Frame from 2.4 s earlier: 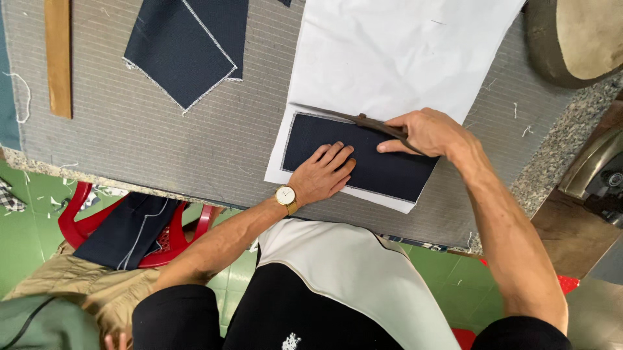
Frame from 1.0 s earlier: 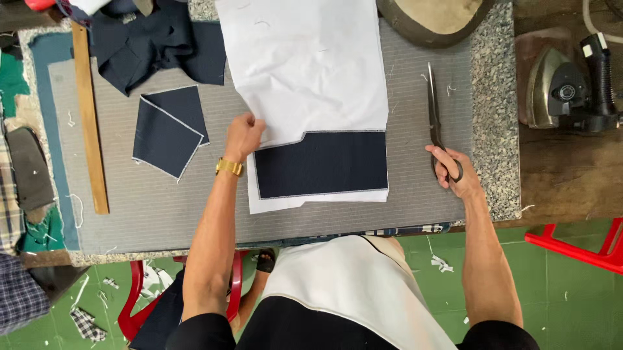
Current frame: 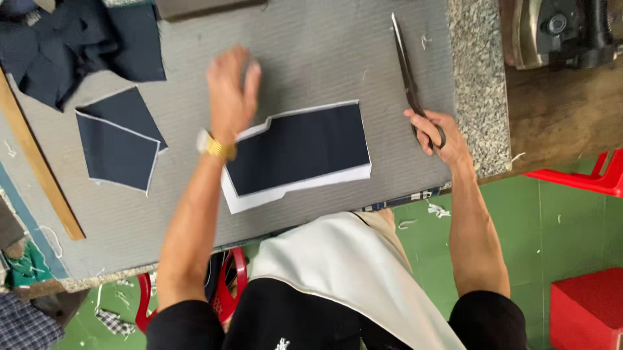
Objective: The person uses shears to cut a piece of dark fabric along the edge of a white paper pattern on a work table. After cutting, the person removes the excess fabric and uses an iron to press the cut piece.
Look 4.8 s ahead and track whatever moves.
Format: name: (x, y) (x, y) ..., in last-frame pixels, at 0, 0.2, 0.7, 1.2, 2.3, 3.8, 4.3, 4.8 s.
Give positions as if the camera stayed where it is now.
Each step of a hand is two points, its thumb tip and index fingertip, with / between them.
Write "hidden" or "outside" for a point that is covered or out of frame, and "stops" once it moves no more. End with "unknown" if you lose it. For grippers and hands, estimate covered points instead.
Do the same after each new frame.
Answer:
large metal shears: (413, 92) (413, 81) (369, 143) (370, 152) (386, 161) (377, 160) (415, 171) (447, 156)
left hand: (256, 68)/(250, 54) (270, 127)/(262, 110) (298, 153)/(287, 128) (303, 162)/(292, 130) (301, 156)/(287, 124) (276, 160)/(258, 132) (279, 160)/(259, 137) (350, 191)/(347, 189)
right hand: (413, 118)/(408, 113) (412, 112)/(408, 106) (386, 174)/(381, 165) (385, 183)/(384, 173) (396, 190)/(393, 181) (391, 190)/(384, 181) (438, 203)/(429, 189) (488, 169)/(471, 157)

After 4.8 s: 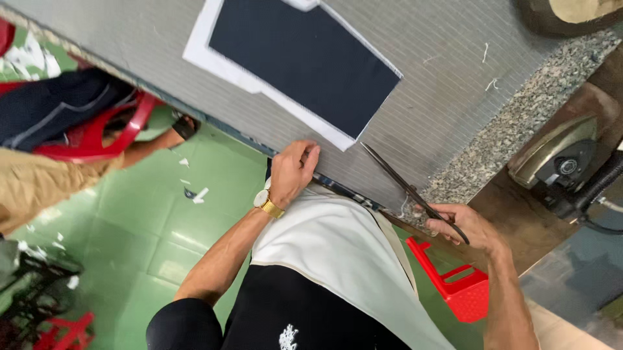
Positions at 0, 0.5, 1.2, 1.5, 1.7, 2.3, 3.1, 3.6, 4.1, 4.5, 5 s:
large metal shears: (411, 192) (401, 175) (390, 169) (388, 166) (382, 162) (356, 150) (331, 133) (313, 124) (315, 121) (307, 115) (290, 107)
frayed white fabric strip: hidden hidden hidden hidden hidden (326, 138) (313, 132) (312, 133) (310, 137) stops
left hand: (318, 151)/(316, 146) (351, 151)/(352, 158) (344, 145)/(346, 152) (344, 146)/(347, 152) (344, 146)/(347, 153) (341, 152)/(343, 156) (337, 157)/(336, 163) (335, 156)/(332, 164) (247, 92)/(259, 96) stops
right hand: (431, 226)/(425, 208) (420, 205)/(416, 188) (409, 199)/(402, 181) (408, 194)/(403, 180) (401, 189)/(396, 176) (377, 177)/(374, 166) (350, 154)/(347, 153) (327, 141)/(328, 147) (330, 140)/(332, 141) (322, 139)/(325, 133) (304, 134)/(309, 126)

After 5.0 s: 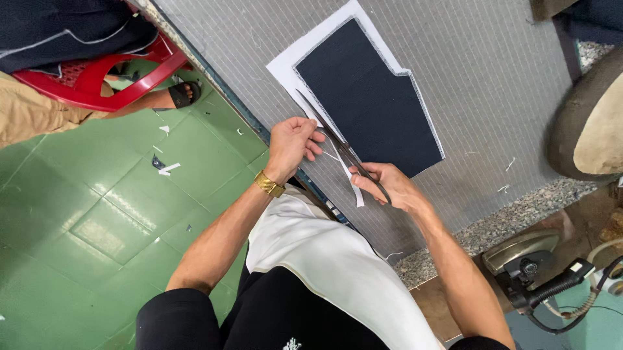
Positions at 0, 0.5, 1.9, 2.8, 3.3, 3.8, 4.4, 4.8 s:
large metal shears: (345, 150) (332, 133) (278, 155) (245, 111) (246, 107) (255, 96) (279, 78) (293, 61)
tapered white fabric strip: hidden (300, 101) outside stops
left hand: (314, 122)/(317, 127) (315, 124)/(317, 127) (274, 54)/(272, 61) (281, 63)/(274, 69) stops
right hand: (353, 181)/(353, 171) (339, 162)/(338, 160) (252, 194)/(237, 192) (212, 131)/(215, 125) (218, 126)/(217, 120) (230, 116)/(225, 109) (254, 96)/(243, 91) (267, 85)/(253, 82)

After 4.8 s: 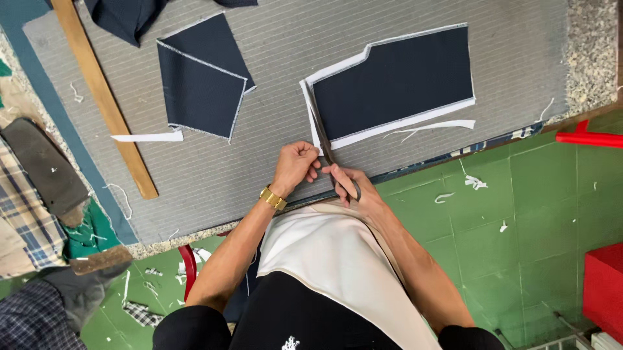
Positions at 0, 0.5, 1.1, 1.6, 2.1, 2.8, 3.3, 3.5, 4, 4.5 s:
large metal shears: (324, 142) (324, 136) (495, 58) outside (506, 1) outside stops
navy fabric piece with chalk mark: (203, 78) (203, 78) (203, 78) (203, 78) (203, 78) (228, 53) (410, 41) (404, 57) (385, 84) (415, 59)
frayed white fabric strip: (440, 124) (440, 124) (440, 124) (453, 124) hidden hidden hidden hidden hidden hidden
narrow white fabric strip: (311, 117) (311, 123) (216, 2) stops
left hand: (318, 152)/(319, 156) (318, 152)/(320, 155) (335, 108)/(330, 101) (439, 137)/(444, 136) (357, 119)/(347, 109) (206, 71)/(211, 78) (376, 53)/(392, 58) (330, 88)/(338, 100) (326, 96)/(313, 96) (333, 98)/(339, 98)
right hand: (332, 167)/(325, 174) (325, 161)/(323, 167) (479, 95)/(492, 82) (498, 33)/(512, 15) (497, 40)/(513, 15) (490, 39)/(479, 30) (473, 55)/(440, 58) (472, 59)/(478, 47) (446, 56)/(459, 41) (501, 50)/(498, 44)

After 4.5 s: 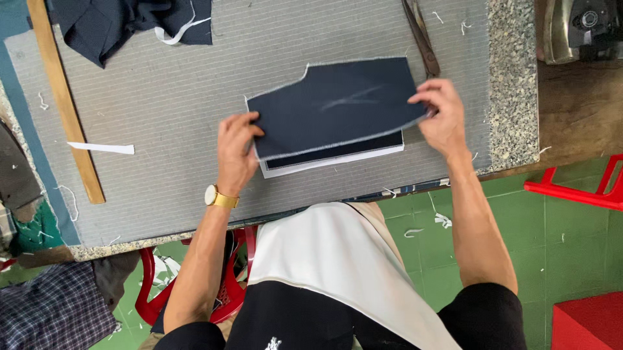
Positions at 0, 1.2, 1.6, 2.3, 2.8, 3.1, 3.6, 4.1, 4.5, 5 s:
navy fabric piece with chalk mark: (336, 107) (324, 128) stops
steam iron: (584, 21) (584, 21) (584, 21) (598, 58) (506, 143) (391, 142) (279, 138) (364, 128) (380, 126) (272, 147)
left hand: (260, 133)/(263, 134) (372, 140)/(368, 108) (375, 136)/(372, 106) (373, 140)/(370, 109) (366, 140)/(361, 110) (221, 137)/(203, 118) (185, 108)/(181, 98) (191, 105)/(181, 98) (189, 106)/(178, 99) (178, 106)/(178, 100)
right hand: (416, 106)/(411, 101) (489, 83)/(501, 60) (596, 54)/outside (608, 26)/outside (513, 110)/(521, 134) (373, 115)/(385, 120) (229, 139)/(252, 133) (353, 101)/(371, 102) (364, 89)/(374, 106) (217, 145)/(236, 142)

